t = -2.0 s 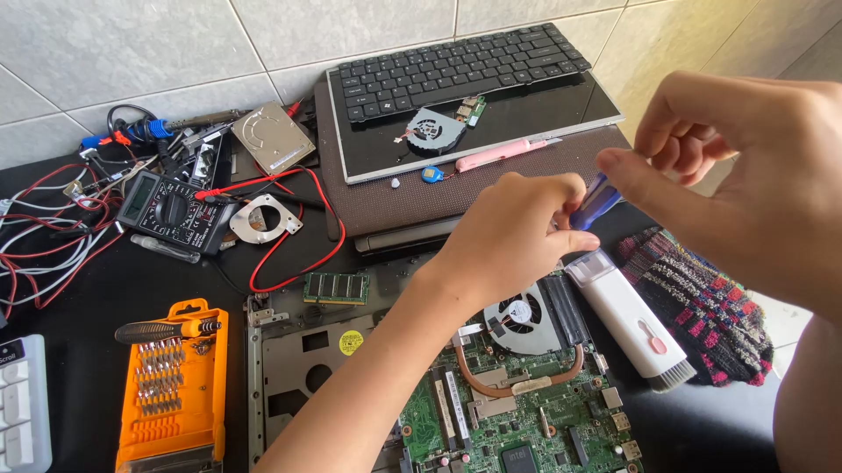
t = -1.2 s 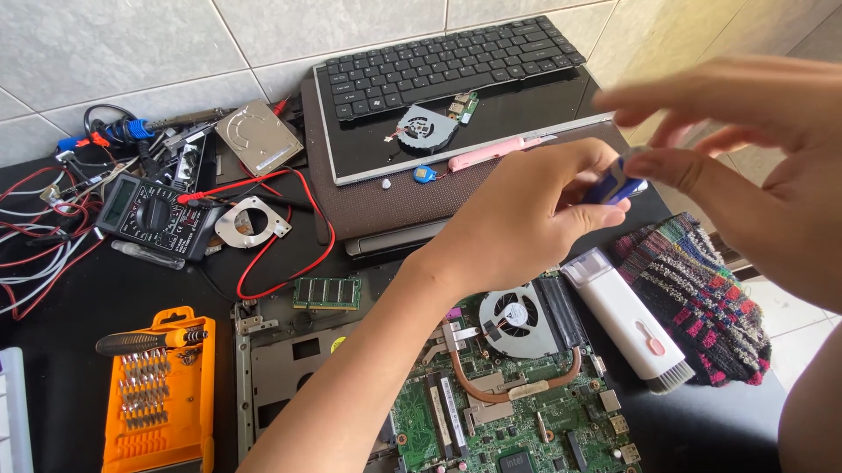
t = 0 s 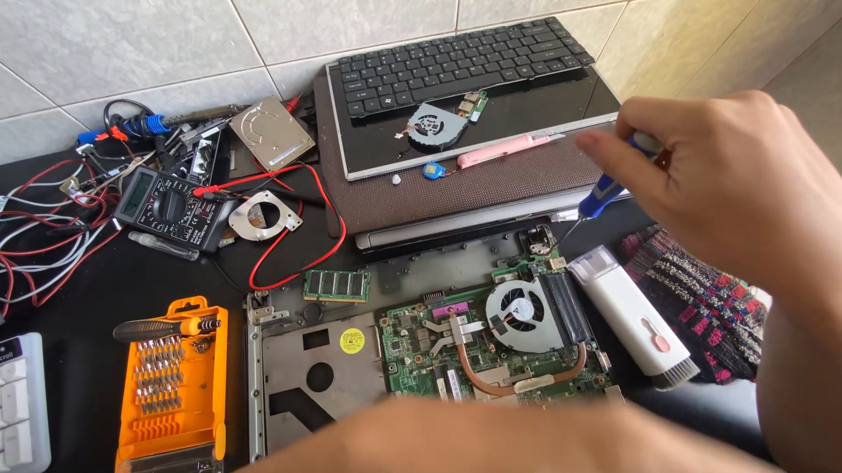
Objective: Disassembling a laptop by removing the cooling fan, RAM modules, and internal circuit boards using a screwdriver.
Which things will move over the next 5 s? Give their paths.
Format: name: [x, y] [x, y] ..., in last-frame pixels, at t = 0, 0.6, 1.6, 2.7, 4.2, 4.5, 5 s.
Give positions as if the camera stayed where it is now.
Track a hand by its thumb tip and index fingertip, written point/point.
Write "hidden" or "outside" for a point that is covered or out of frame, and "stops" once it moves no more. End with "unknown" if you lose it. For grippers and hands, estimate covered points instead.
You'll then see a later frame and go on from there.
blue and gray screwdriver: [597, 200] [600, 206] [603, 218] [425, 376] [410, 412] [414, 413] [416, 418]
left hand: [657, 303]/[707, 250] [536, 193]/[561, 186] [613, 276]/[580, 241] [467, 366]/[463, 363] [446, 395]/[445, 387] [445, 398]/[449, 389] [447, 403]/[446, 395]
right hand: [584, 153]/[626, 173] [575, 181]/[577, 141] [570, 175]/[612, 154] [546, 268]/[563, 267] [555, 254]/[574, 269] [541, 257]/[578, 269] [552, 260]/[576, 271]

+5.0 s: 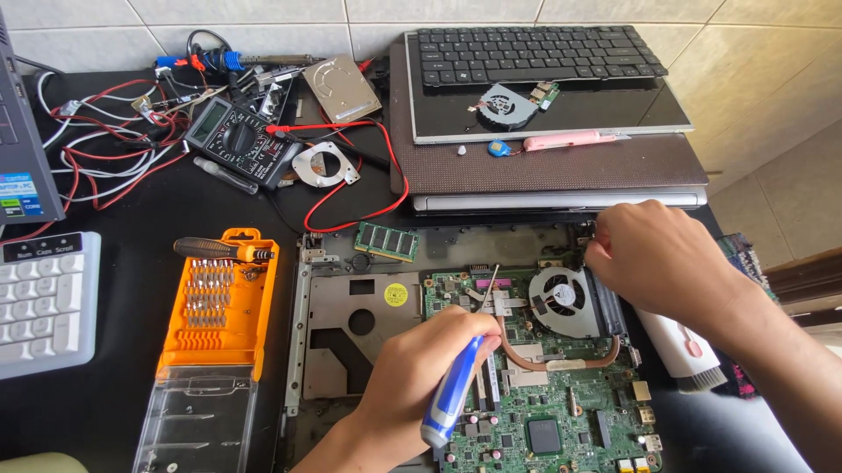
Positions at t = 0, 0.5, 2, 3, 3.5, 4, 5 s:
right hand: [603, 246]/[623, 262] [601, 246]/[609, 257] [597, 244]/[605, 259] [594, 242]/[611, 266] [595, 244]/[609, 266] [597, 249]/[602, 259] [598, 248]/[602, 259]

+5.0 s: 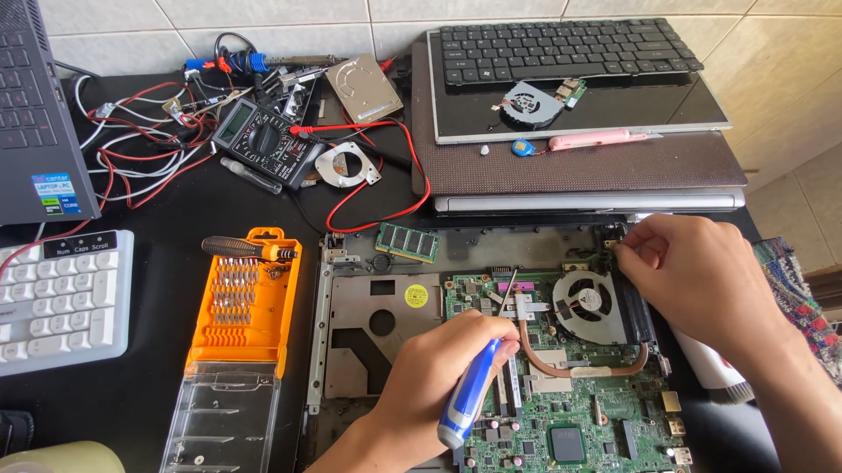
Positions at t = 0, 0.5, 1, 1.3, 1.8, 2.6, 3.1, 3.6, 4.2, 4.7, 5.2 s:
blue and gray screwdriver: [484, 359] [485, 360] [484, 360] [485, 360] [485, 361] [485, 360] [484, 360] [491, 354] [654, 218] [681, 203] [686, 203]
left hand: [513, 352]/[516, 344] [514, 352]/[517, 344] [514, 354]/[516, 346] [514, 355]/[515, 344] [515, 355]/[516, 345] [512, 351]/[515, 348] [507, 349]/[513, 349] [531, 352]/[528, 344] [676, 245]/[641, 268] [674, 227]/[644, 250] [680, 227]/[650, 250]
right hand: [628, 253]/[632, 264] [623, 247]/[639, 273] [624, 254]/[633, 269] [630, 256]/[633, 267] [628, 254]/[628, 262] [627, 255]/[628, 267] [627, 253]/[632, 265] [627, 244]/[644, 272] [731, 193]/[709, 148] [720, 173]/[697, 134] [720, 175]/[704, 136]

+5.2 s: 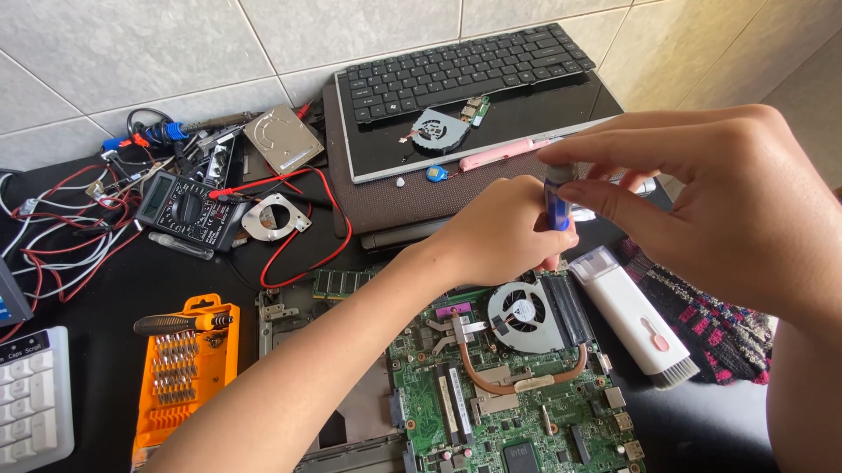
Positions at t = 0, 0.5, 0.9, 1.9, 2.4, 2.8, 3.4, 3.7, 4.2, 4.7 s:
blue and gray screwdriver: [558, 214] [557, 213] [554, 213] [588, 195] [593, 195] [589, 187] [589, 187] [592, 192] [592, 184] [585, 222]
left hand: [569, 233]/[548, 259] [566, 232]/[538, 256] [563, 234]/[541, 258] [622, 219]/[602, 202] [624, 214]/[599, 183] [633, 210]/[624, 179] [626, 206]/[608, 191] [635, 204]/[600, 196] [613, 216]/[610, 199] [504, 280]/[494, 282]
right hand: [568, 189]/[545, 156] [565, 182]/[546, 156] [562, 185]/[547, 156] [561, 153]/[665, 180] [603, 149]/[606, 134] [609, 177]/[586, 140] [611, 174]/[592, 132] [593, 170]/[614, 148] [590, 196]/[590, 173] [589, 246]/[585, 222]

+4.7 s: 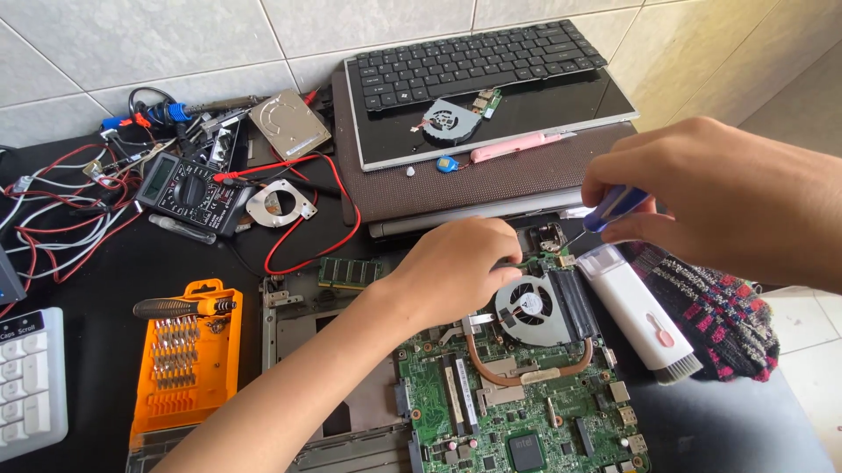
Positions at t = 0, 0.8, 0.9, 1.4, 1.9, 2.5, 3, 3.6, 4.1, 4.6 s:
blue and gray screwdriver: [601, 215] [610, 198] [610, 193] [611, 195] [603, 218] [616, 196] stops
right hand: [605, 239]/[602, 216] [594, 222]/[611, 220] [582, 216]/[627, 226] [596, 214]/[607, 215] [601, 242]/[590, 214] [598, 220]/[600, 211] [599, 212]/[579, 170] [602, 225]/[568, 177] [602, 214]/[582, 177] [597, 186]/[628, 144]

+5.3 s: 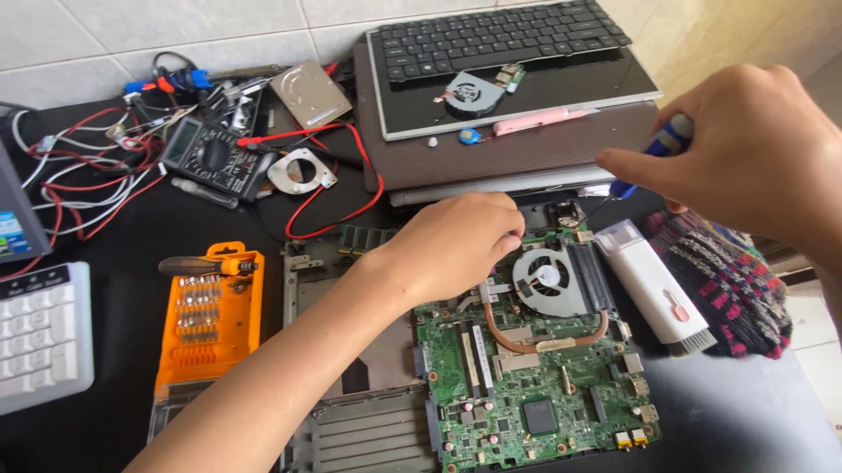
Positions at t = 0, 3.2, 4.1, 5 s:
blue and gray screwdriver: [634, 175] [381, 346] [367, 416] [354, 408]
small green circuit board with ports: [509, 78] [564, 107] [579, 313] [558, 299]
left hand: [510, 236]/[495, 257] [417, 382]/[411, 356] [398, 430]/[401, 413] [385, 394]/[394, 380]
right hand: [605, 154]/[671, 181] [589, 82]/[573, 86] [602, 317]/[596, 299] [586, 309]/[580, 302]

